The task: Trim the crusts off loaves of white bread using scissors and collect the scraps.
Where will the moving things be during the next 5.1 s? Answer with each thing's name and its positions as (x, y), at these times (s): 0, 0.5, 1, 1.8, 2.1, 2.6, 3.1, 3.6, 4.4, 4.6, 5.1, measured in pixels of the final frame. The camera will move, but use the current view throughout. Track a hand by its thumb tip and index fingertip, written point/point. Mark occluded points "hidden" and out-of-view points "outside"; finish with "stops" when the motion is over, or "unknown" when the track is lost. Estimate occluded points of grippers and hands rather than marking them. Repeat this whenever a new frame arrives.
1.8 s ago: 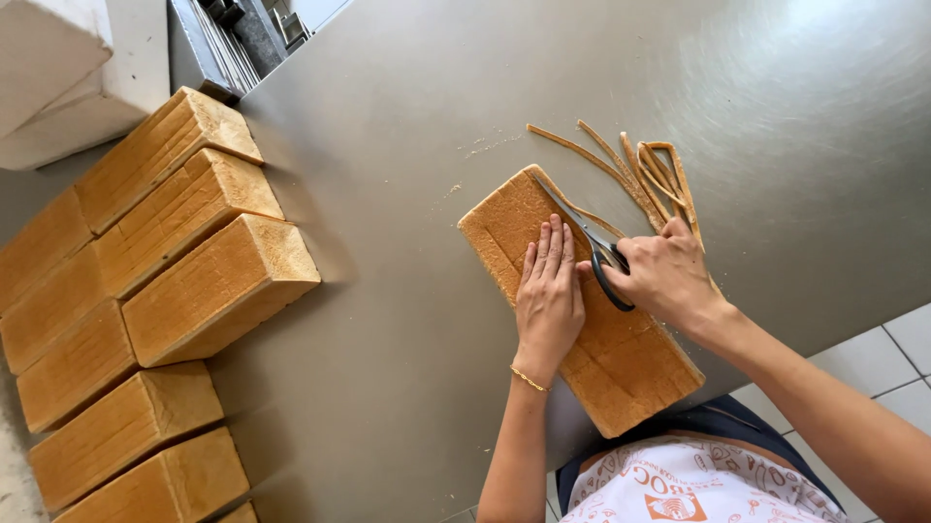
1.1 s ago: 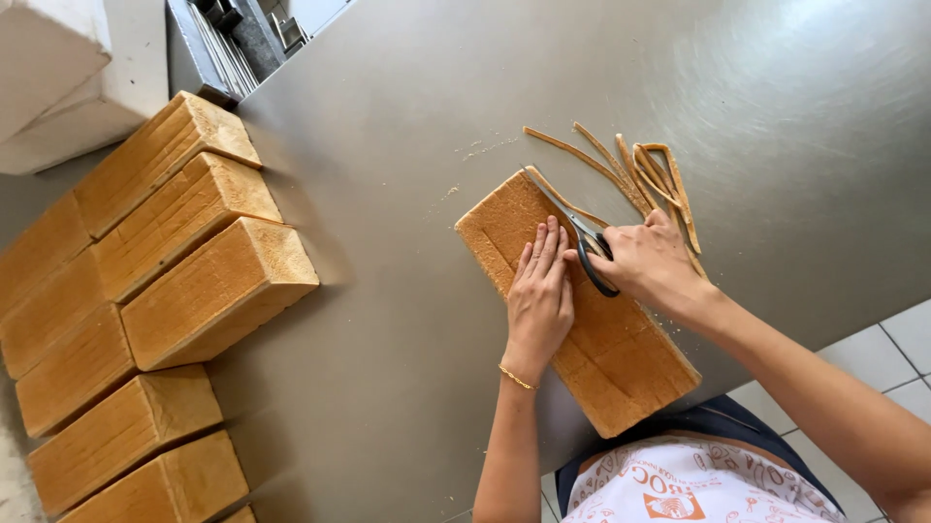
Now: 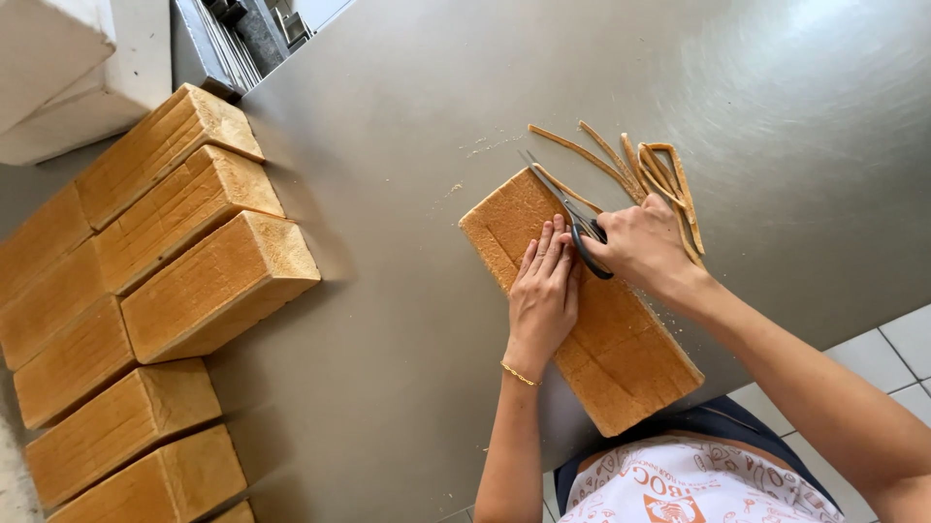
black-handled scissors: (573, 216) (567, 205) (576, 202) (725, 265) (825, 220) stops
loaf of white bread: (583, 307) (584, 306) (582, 306) (572, 303) (574, 291) (574, 345) (529, 376) (528, 374) (542, 365) stops
bunch of crust strips: (650, 176) (650, 176) (650, 176) (650, 176) (650, 176) (650, 176) (650, 176) (649, 156) (799, 92) (849, 207) outside
left hand: (574, 271)/(572, 232) (576, 265)/(574, 232) (579, 265)/(576, 228) (554, 228)/(534, 182) (514, 188)/(489, 173) (442, 298)/(448, 322) (417, 425)/(426, 421) (414, 423)/(415, 417) (708, 309)/(771, 295) (700, 271)/(763, 253) outside
right hand: (574, 237)/(607, 241) (567, 230)/(604, 230) (580, 217)/(615, 226) (724, 276)/(737, 308) (820, 236)/(856, 257) (768, 322)/(752, 293) (635, 283)/(606, 255) (655, 171)/(675, 145) (809, 116)/(848, 87) (911, 239)/outside outside

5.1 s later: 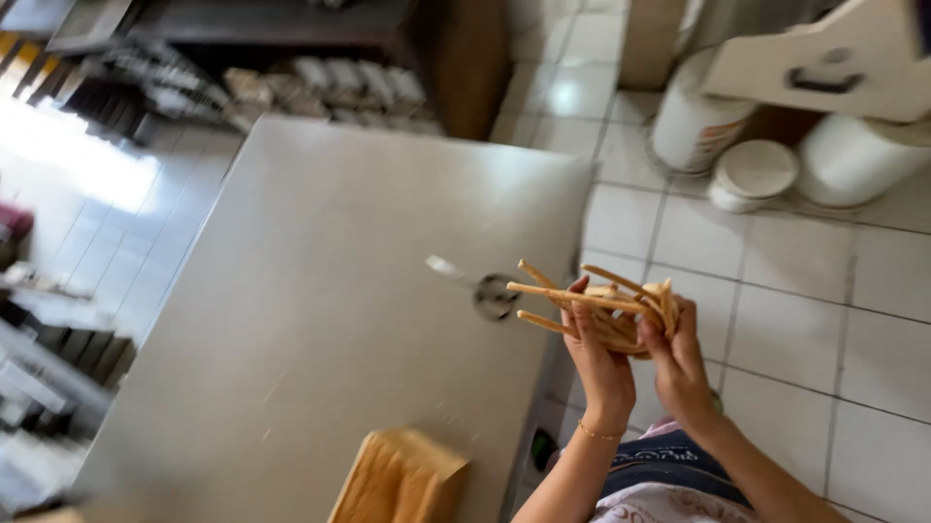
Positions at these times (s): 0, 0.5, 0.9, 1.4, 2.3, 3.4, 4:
bunch of crust strips: (614, 309) outside outside outside outside hidden hidden
left hand: (571, 307)/(579, 283) outside outside outside outside outside outside
right hand: (648, 321)/(651, 315) outside outside outside outside outside outside

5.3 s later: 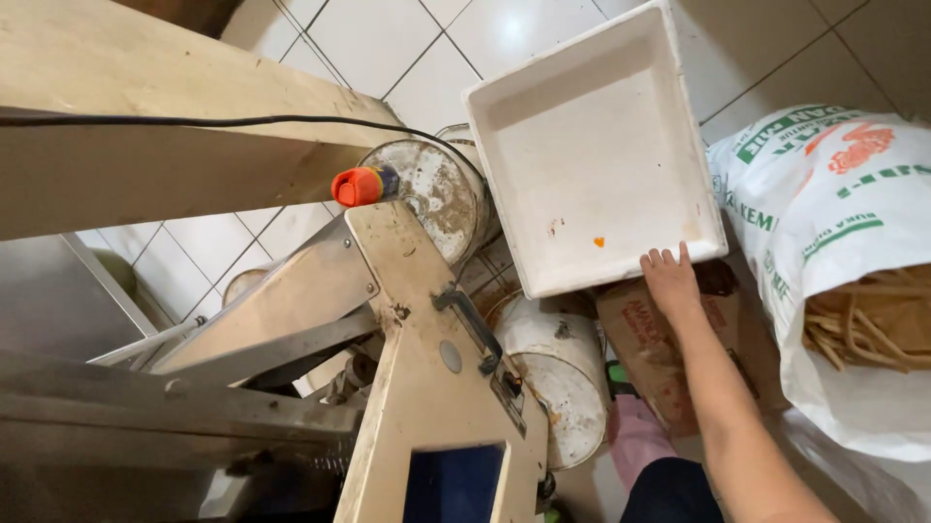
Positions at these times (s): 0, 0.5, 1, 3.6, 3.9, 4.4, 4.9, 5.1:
white foam box: (594, 153) (632, 171) outside outside outside outside outside outside
right hand: (657, 273)/(646, 258) (665, 292)/(669, 278) outside outside outside outside outside outside

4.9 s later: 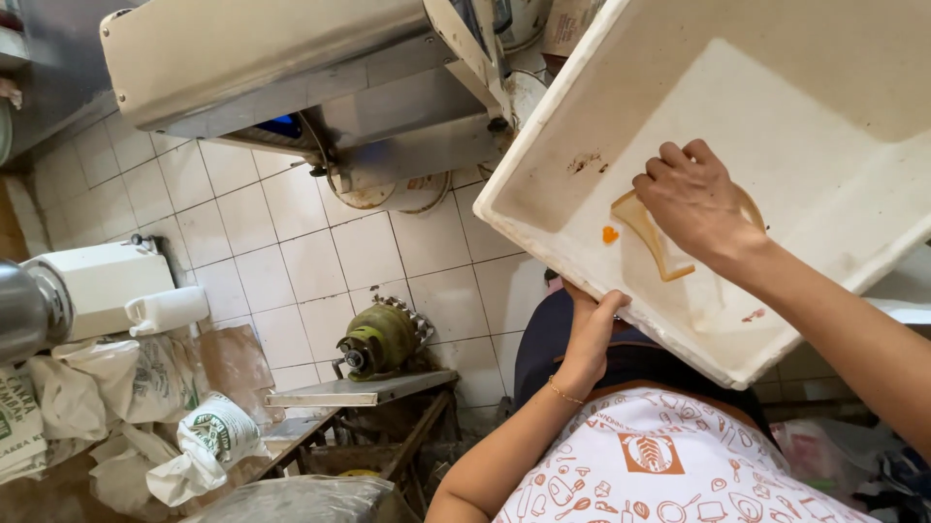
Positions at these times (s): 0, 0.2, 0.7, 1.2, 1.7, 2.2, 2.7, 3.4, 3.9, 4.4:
white foam box: (720, 167) (725, 165) (728, 162) (740, 169) (745, 171) (744, 173) (736, 155) (657, 150) (680, 77) (359, 162)
square frame of bread crust: (681, 230) (688, 229) (687, 246) (703, 229) (711, 223) (710, 223) (746, 228) outside hidden hidden
left hand: (632, 299)/(589, 265) (634, 300)/(582, 261) (639, 291)/(589, 255) (647, 296)/(599, 259) (653, 295)/(591, 253) (650, 291)/(602, 255) (606, 287)/(571, 252) (614, 278)/(589, 270) (594, 292)/(575, 262) (222, 459)/(235, 415)
right hand: (650, 192)/(657, 195) (634, 200)/(636, 205) (628, 221)/(631, 227) (631, 231)/(628, 229) (622, 238)/(633, 220) (630, 215)/(642, 208) (769, 191)/(758, 195) outside (881, 170)/(852, 180) unknown

